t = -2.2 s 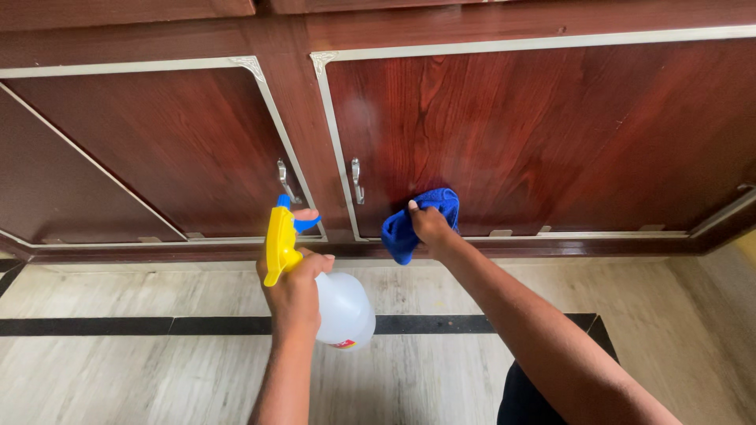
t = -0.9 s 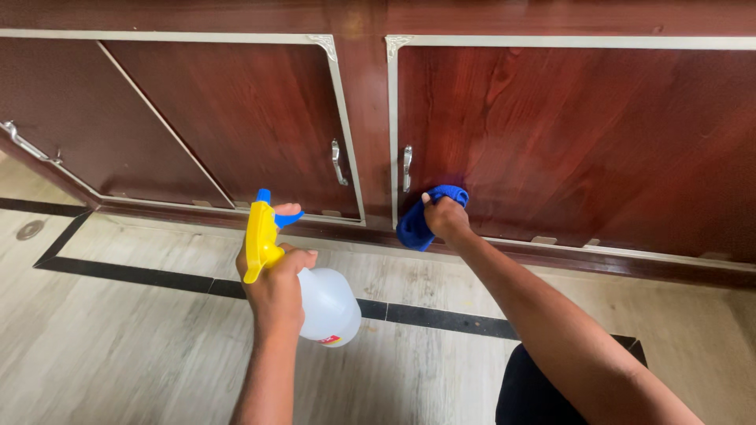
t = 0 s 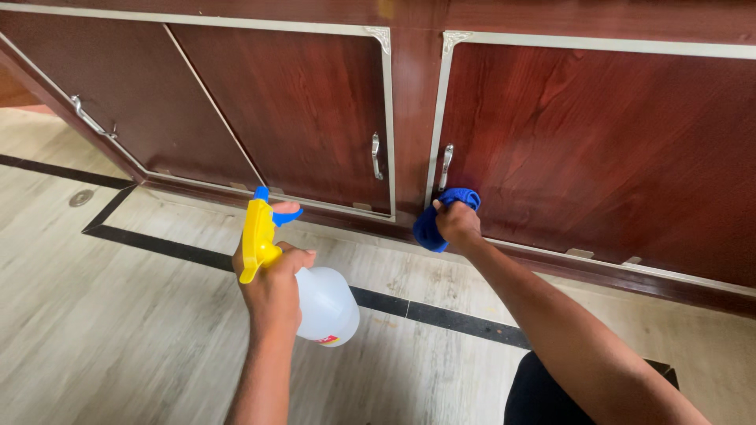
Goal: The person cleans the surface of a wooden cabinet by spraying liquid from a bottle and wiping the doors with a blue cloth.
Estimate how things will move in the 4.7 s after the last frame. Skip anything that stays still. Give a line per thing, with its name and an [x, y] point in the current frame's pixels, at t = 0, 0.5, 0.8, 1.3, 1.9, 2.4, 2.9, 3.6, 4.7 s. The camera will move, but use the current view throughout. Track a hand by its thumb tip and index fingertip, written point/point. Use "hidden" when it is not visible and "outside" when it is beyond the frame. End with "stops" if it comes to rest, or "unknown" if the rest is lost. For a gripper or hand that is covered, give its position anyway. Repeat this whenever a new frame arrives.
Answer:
translucent spray bottle with yellow trigger head: [313, 294] [304, 301] [298, 306] [289, 309] [283, 311] [285, 306] [285, 303] [290, 299] [312, 287]
blue cloth: [439, 217] [419, 222] [414, 221] [400, 207] [393, 188] [396, 174] [392, 151] [396, 126] [393, 80]
left hand: [306, 256]/[292, 209] [294, 262]/[281, 215] [290, 267]/[274, 219] [281, 274]/[265, 224] [273, 275]/[255, 225] [277, 268]/[258, 215] [271, 268]/[257, 210] [275, 261]/[260, 207] [297, 248]/[283, 195]
right hand: [435, 202]/[447, 214] [418, 208]/[417, 213] [415, 205]/[412, 210] [413, 191]/[398, 195] [414, 170]/[402, 174] [420, 151]/[405, 161] [428, 126]/[407, 131] [441, 97]/[422, 102] [446, 55]/[427, 49]

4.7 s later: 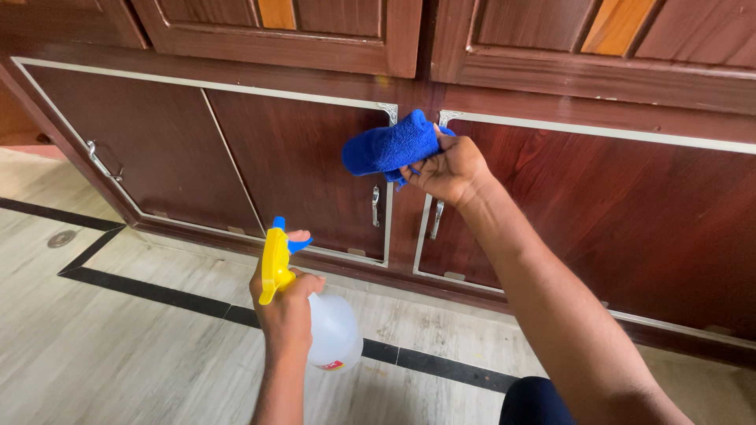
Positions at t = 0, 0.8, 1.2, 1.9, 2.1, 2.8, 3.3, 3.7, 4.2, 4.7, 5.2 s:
translucent spray bottle with yellow trigger head: [324, 318] [339, 315] [355, 316] [386, 312] [390, 313] [422, 340] [455, 364] [475, 379] [489, 380] [496, 373] [490, 373]
blue cloth: [393, 146] [421, 157] [460, 177] [514, 255] [521, 274] [606, 309] [694, 344] [693, 338] [681, 334] [680, 342] [685, 341]
left hand: [313, 282]/[304, 236] [331, 279]/[322, 230] [348, 279]/[339, 231] [382, 276]/[378, 231] [388, 277]/[383, 226] [436, 297]/[447, 266] [472, 328]/[483, 299] [495, 350]/[512, 326] [510, 350]/[528, 328] [517, 345]/[532, 322] [510, 343]/[526, 321]
right hand: [437, 131]/[422, 125] [469, 121]/[437, 129] [500, 147]/[467, 150] [555, 248]/[521, 233] [564, 268]/[525, 247] [653, 308]/[614, 287] [750, 347]/[703, 317] [740, 337]/[693, 310] [727, 331]/[677, 304] [723, 339]/[680, 316] [725, 336]/[680, 307]

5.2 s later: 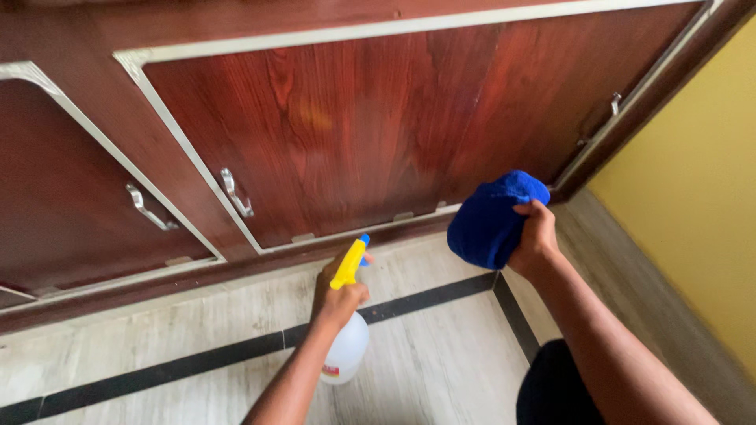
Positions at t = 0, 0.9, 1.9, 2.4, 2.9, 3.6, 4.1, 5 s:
translucent spray bottle with yellow trigger head: [348, 329] [343, 346] [343, 347] [343, 348] [326, 360] [299, 377] [280, 375] [288, 324]
blue cloth: [494, 220] [498, 222] [494, 220] [493, 221] [489, 221] [478, 222] [466, 222] [476, 217]
left hand: [359, 290]/[368, 261] [359, 300]/[367, 269] [359, 297]/[365, 272] [355, 294]/[363, 271] [338, 302]/[341, 281] [298, 315]/[299, 294] [269, 315]/[265, 295] [278, 275]/[275, 245]
right hand: [516, 205]/[485, 190] [523, 207]/[496, 195] [518, 205]/[493, 193] [516, 206]/[493, 195] [512, 206]/[488, 195] [499, 206]/[474, 192] [486, 206]/[462, 195] [494, 201]/[471, 192]

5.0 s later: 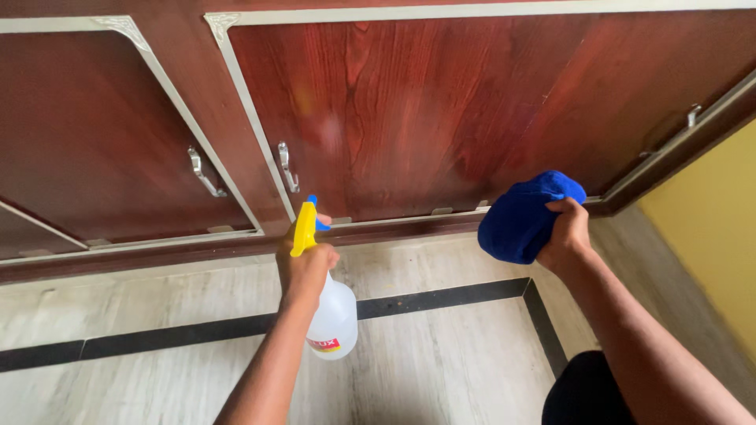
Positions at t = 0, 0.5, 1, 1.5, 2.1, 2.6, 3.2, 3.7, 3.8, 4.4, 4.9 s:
translucent spray bottle with yellow trigger head: [332, 301] [330, 271] [375, 269] [400, 261] [421, 249] [397, 246] [353, 255] [329, 263] [323, 265] [322, 266] [311, 271]
blue cloth: [527, 217] [521, 215] [519, 199] [550, 188] [513, 199] [473, 185] [480, 172] [477, 175] [478, 176] [470, 180] [450, 184]
left hand: [327, 252]/[326, 223] [323, 218]/[320, 185] [359, 206]/[358, 179] [385, 199]/[384, 170] [411, 197]/[409, 166] [389, 207]/[389, 173] [342, 217]/[341, 179] [317, 233]/[310, 190] [310, 235]/[304, 193] [309, 237]/[304, 192] [295, 239]/[291, 196]
right hand: [550, 202]/[524, 190] [534, 199]/[511, 187] [537, 185]/[519, 176] [571, 170]/[553, 166] [529, 179]/[519, 183] [486, 188]/[486, 174] [448, 175]/[501, 153] [434, 181]/[501, 161] [433, 180]/[501, 161] [420, 188]/[483, 165] [398, 200]/[446, 170]

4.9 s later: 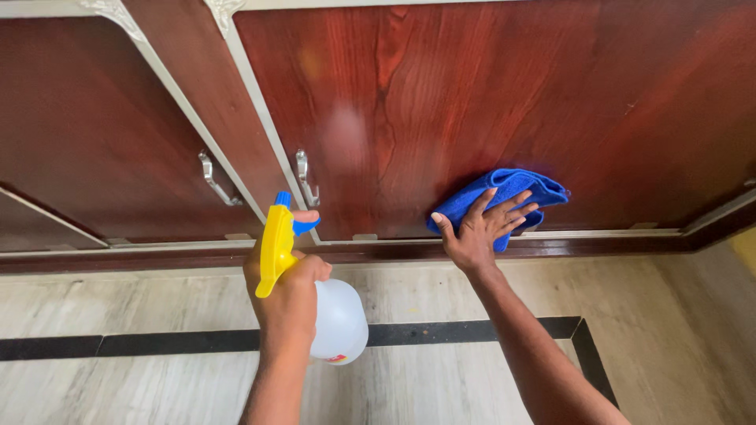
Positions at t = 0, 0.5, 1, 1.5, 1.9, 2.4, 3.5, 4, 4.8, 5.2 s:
translucent spray bottle with yellow trigger head: [330, 307] [307, 311] [292, 313] [284, 317] [267, 323] [253, 328] [234, 340] [229, 339] stops
blue cloth: [497, 204] [470, 209] [451, 210] [430, 212] [415, 209] [404, 208] [361, 217] [352, 220] [356, 245] [357, 245]
left hand: [313, 268]/[312, 217] [293, 274]/[292, 222] [276, 277]/[269, 226] [265, 279]/[261, 226] [250, 285]/[244, 232] [234, 291]/[226, 236] [212, 299]/[204, 246] [207, 301]/[199, 248] [200, 302]/[190, 246] [201, 300]/[193, 244]
right hand: [435, 217]/[493, 187] [408, 223]/[457, 191] [393, 228]/[430, 193] [377, 232]/[404, 193] [367, 230]/[384, 195] [357, 231]/[371, 196] [335, 244]/[323, 212] [331, 245]/[317, 217] [342, 271]/[323, 244] [341, 272]/[322, 245]

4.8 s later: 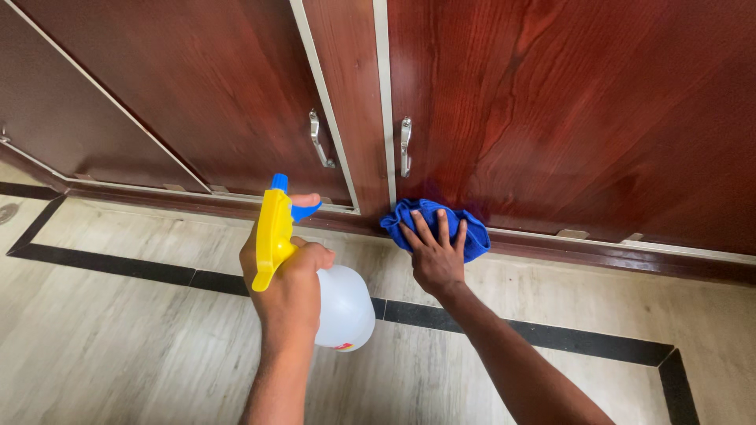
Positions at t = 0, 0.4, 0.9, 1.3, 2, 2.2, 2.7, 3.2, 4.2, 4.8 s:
translucent spray bottle with yellow trigger head: [333, 293] [335, 291] [354, 290] [370, 289] [391, 287] [393, 285] [406, 281] [429, 278] [444, 276] [448, 277]
blue cloth: [436, 229] [437, 229] [463, 234] [479, 237] [516, 241] [525, 242] [533, 245] [556, 248] [592, 252] [599, 250]
left hand: [317, 256]/[313, 202] [319, 253]/[315, 200] [340, 254]/[337, 198] [357, 250]/[356, 200] [375, 248]/[378, 196] [378, 247]/[379, 196] [394, 243]/[393, 195] [419, 239]/[423, 191] [437, 241]/[438, 192] [439, 241]/[441, 191]
right hand: [418, 253]/[403, 224] [417, 254]/[402, 224] [447, 259]/[428, 230] [461, 260]/[444, 233] [495, 266]/[480, 236] [503, 269]/[490, 238] [513, 268]/[498, 238] [535, 272]/[522, 242] [551, 262]/[573, 241] [573, 239]/[627, 240]

